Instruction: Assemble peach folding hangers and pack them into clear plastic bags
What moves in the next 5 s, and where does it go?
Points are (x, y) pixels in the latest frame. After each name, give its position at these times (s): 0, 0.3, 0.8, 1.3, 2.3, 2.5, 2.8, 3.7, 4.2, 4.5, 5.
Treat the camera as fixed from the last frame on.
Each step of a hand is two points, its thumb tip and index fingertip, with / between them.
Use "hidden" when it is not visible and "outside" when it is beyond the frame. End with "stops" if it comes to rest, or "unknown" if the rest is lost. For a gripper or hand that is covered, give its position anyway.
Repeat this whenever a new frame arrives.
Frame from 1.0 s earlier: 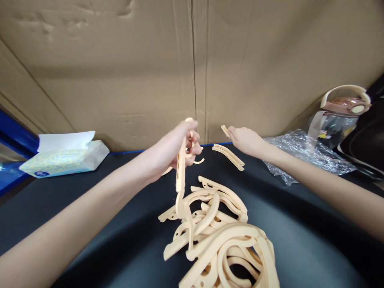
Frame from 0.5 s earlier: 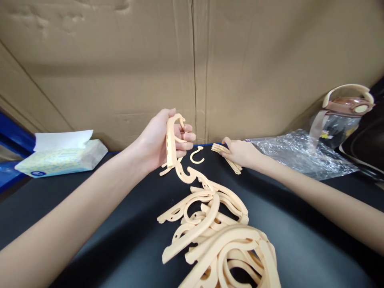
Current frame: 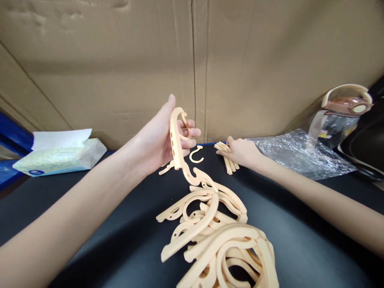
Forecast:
peach curved hanger arm: (175, 140) (177, 140) (204, 119) (215, 116) (221, 123) (211, 124) (230, 170) (240, 136) (242, 149) (237, 150) (232, 152)
peach hanger hook: (185, 134) (187, 136) (195, 140) (201, 144) (204, 163) stops
peach notched hanger end piece: (198, 177) (199, 179) (216, 158) (244, 170) (191, 147) (182, 143) (178, 145) (168, 150) (173, 159) (175, 151) (172, 160)
left hand: (170, 96)/(188, 122) (170, 97)/(189, 124) (210, 89)/(209, 113) (202, 117)/(200, 136) (206, 140)/(204, 142) (200, 134)/(199, 137) unknown
right hand: (224, 153)/(226, 145) (222, 151)/(225, 143) (203, 108)/(206, 109) (222, 120)/(215, 115) (235, 112)/(229, 107) (222, 122)/(220, 117) (208, 146)/(206, 150) (227, 113)/(225, 122) (246, 157)/(243, 158) (244, 161)/(241, 164) (234, 212)/(233, 203)

